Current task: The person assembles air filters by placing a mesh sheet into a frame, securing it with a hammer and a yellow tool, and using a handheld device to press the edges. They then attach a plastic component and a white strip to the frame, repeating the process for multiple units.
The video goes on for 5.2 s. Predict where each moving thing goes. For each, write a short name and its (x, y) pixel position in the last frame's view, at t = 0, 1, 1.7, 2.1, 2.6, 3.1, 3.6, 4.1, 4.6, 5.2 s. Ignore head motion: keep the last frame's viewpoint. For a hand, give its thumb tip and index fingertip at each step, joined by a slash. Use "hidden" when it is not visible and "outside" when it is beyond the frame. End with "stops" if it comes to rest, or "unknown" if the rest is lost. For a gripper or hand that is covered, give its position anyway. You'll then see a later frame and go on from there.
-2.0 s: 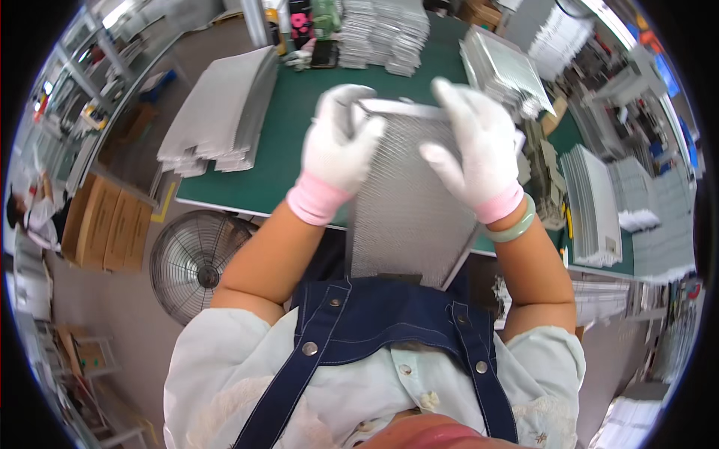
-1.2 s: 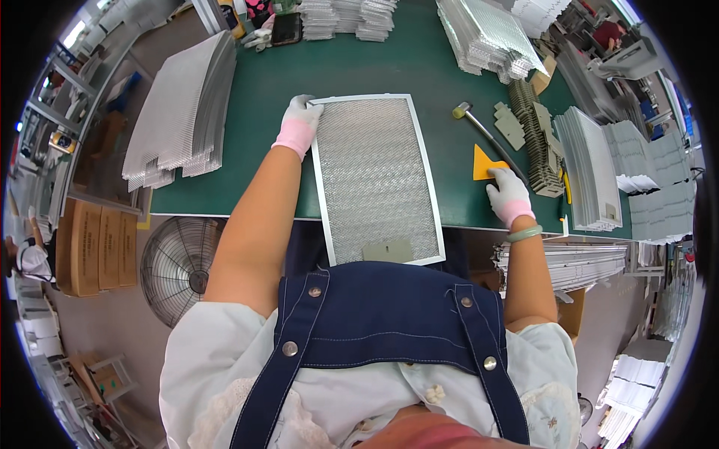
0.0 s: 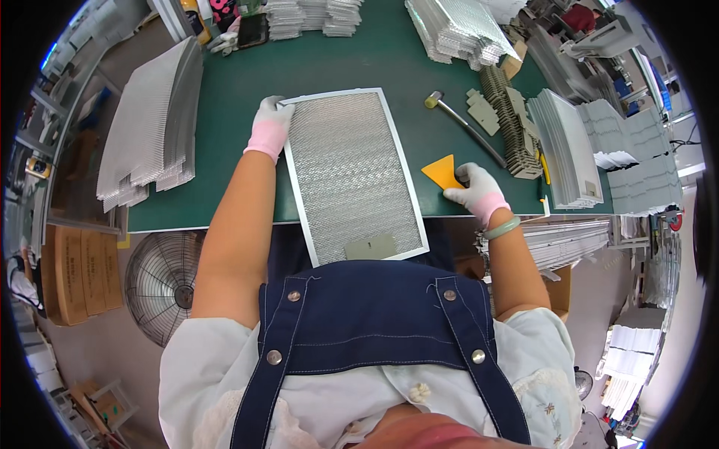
framed metal mesh filter: (352, 175) (354, 181) (345, 145) (395, 84) (390, 99) (392, 103) (389, 102) stops
yellow plastic scraper: (444, 174) (320, 106) (440, 153) (447, 156) (457, 162) stops
mallet with yellow tip and black handle: (463, 126) (463, 126) (463, 126) (482, 136) (509, 152) (507, 163) (517, 170) (519, 173) (552, 161) (596, 142)
left hand: (291, 104)/(279, 97) (303, 114)/(287, 97) (270, 76)/(253, 55) (498, 201)/(516, 198) (455, 179)/(446, 154) (450, 180)/(444, 149) (457, 183)/(450, 149) (462, 189)/(454, 146) (460, 181)/(453, 148) (463, 188)/(448, 147)
right hand: (448, 191)/(458, 175) (327, 117)/(348, 103) (454, 147)/(461, 133) (462, 125)/(467, 126) (504, 173)/(502, 165) (506, 187)/(509, 175) (540, 185)/(535, 158) (543, 188)/(539, 164) (562, 182)/(563, 153) (585, 177)/(597, 141)

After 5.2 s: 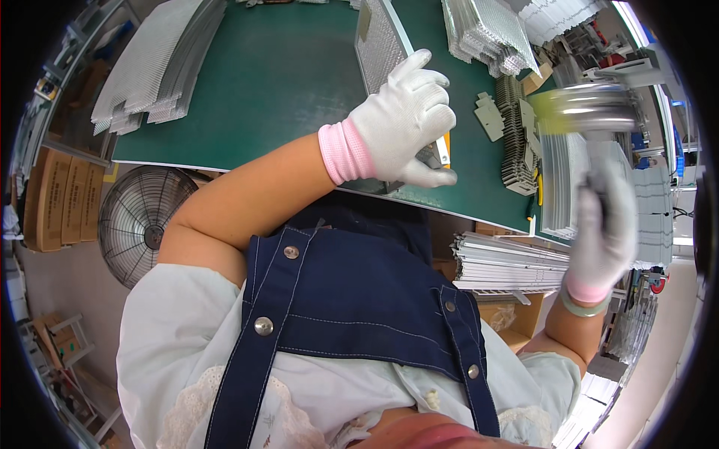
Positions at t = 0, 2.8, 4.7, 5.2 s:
framed metal mesh filter: (385, 72) (404, 82) stops
mallet with yellow tip and black handle: (599, 157) (486, 179) stops
orange power screwdriver with gray screw feeder: (634, 67) (607, 103) (612, 124) (582, 84)
left hand: (447, 176)/(440, 129) (478, 165)/(486, 132) (480, 163)/(488, 130) (485, 165)/(474, 136)
right hand: (580, 194)/(600, 158) (674, 125)/(668, 99) unknown

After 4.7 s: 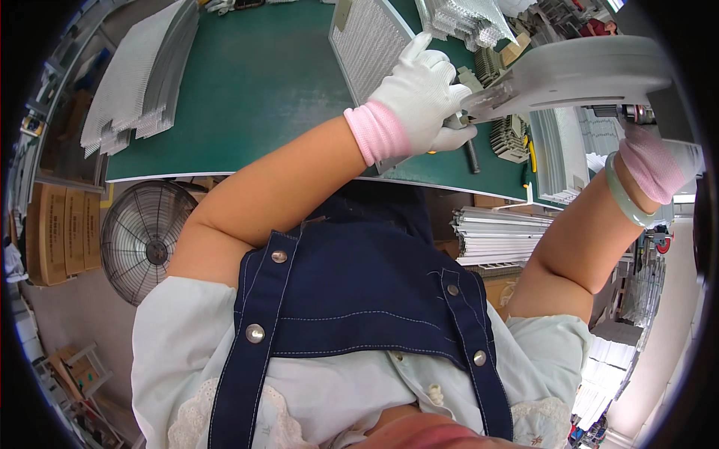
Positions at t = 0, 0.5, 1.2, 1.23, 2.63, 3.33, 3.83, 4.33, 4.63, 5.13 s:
framed metal mesh filter: (376, 62) (377, 65) (377, 69) (378, 68) (396, 73) (455, 217) (463, 193) (460, 186) (459, 199) (453, 195)
orange power screwdriver with gray screw feeder: (590, 73) (557, 44) (556, 54) (558, 53) (564, 64) (495, 87) (533, 81) (575, 77) (545, 79) (553, 85)
left hand: (465, 131)/(469, 98) (470, 131)/(456, 105) (470, 134)/(455, 107) (471, 134)/(457, 107) outside (415, 215)/(415, 207) (432, 170)/(438, 155) (432, 152)/(451, 130) (448, 171)/(432, 149) (446, 163)/(434, 146)

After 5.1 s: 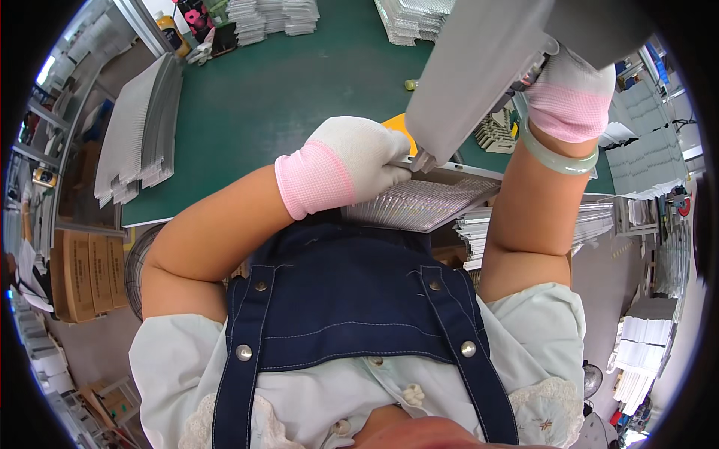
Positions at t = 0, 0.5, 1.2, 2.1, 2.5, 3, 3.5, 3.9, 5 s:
framed metal mesh filter: (421, 200) (417, 202) (282, 165) (253, 105) (284, 134) (292, 133) (332, 101) (421, 110) (560, 118)
mallet with yellow tip and black handle: (434, 139) (434, 139) (434, 139) (355, 5) (387, 72) (367, 73) (401, 92) stops
orange power screwdriver with gray screw feeder: (489, 56) (463, 49) outside (605, 43) stops
left hand: (405, 170)/(394, 155) (394, 176)/(383, 158) (156, 184)/(159, 169) (203, 166)/(200, 159) (297, 203)/(309, 182) (307, 204)/(317, 185) (345, 180)/(344, 139) (338, 193)/(348, 158) (112, 157)/(100, 152)

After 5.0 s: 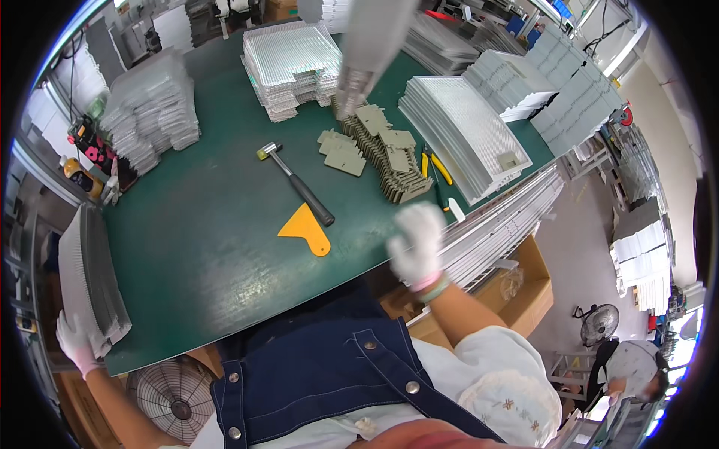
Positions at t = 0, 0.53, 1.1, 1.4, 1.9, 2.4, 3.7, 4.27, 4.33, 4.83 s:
fine notched mesh sheet: (76, 275) (76, 275) (71, 284) (41, 236) (221, 236) (226, 236) (224, 231) (217, 237) (220, 232) (221, 231)
coarse see-through mesh sheet: (146, 84) (146, 84) (146, 84) (146, 84) (146, 84) (146, 84) (154, 75) (119, 70) (131, 67) (126, 42)
left hand: (74, 316)/(62, 312) (81, 342)/(76, 333) (60, 331)/(53, 327) (57, 327)/(58, 316) (234, 317)/(214, 296) (120, 97)/(110, 113) (132, 99)/(111, 103) (99, 68)/(100, 66) (102, 76)/(102, 75) (97, 65)/(100, 60)
right hand: (397, 237)/(400, 219) (306, 282)/(306, 266) (322, 271)/(316, 257) (320, 273)/(316, 260) (270, 291)/(259, 257) (272, 296)/(264, 272) (271, 281)/(260, 271) (271, 285)/(259, 276) (271, 286)/(259, 276) (273, 281)/(262, 270)

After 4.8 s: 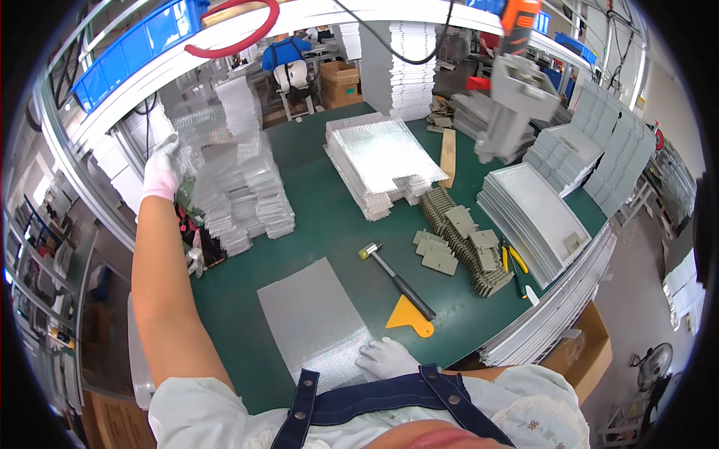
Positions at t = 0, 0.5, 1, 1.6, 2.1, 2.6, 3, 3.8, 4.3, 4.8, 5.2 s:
fine notched mesh sheet: (315, 320) (321, 332) (320, 332) (299, 377) (299, 377) (299, 377) (299, 377) (325, 345) stops
coarse see-through mesh sheet: (208, 121) (203, 142) (209, 147) (229, 316) (243, 352) (251, 356) (245, 354) (322, 332) stops
left hand: (178, 139)/(180, 133) (193, 178)/(193, 172) (183, 160)/(180, 154) (243, 394)/(234, 377) (256, 412)/(248, 398) (259, 411)/(253, 397) (238, 415)/(227, 398) (311, 374)/(293, 374) stops
right hand: (370, 368)/(359, 358) (372, 383)/(365, 358) (369, 380)/(363, 357) (380, 400)/(365, 391) outside outside (327, 357)/(336, 327) (367, 342)/(378, 321) stops

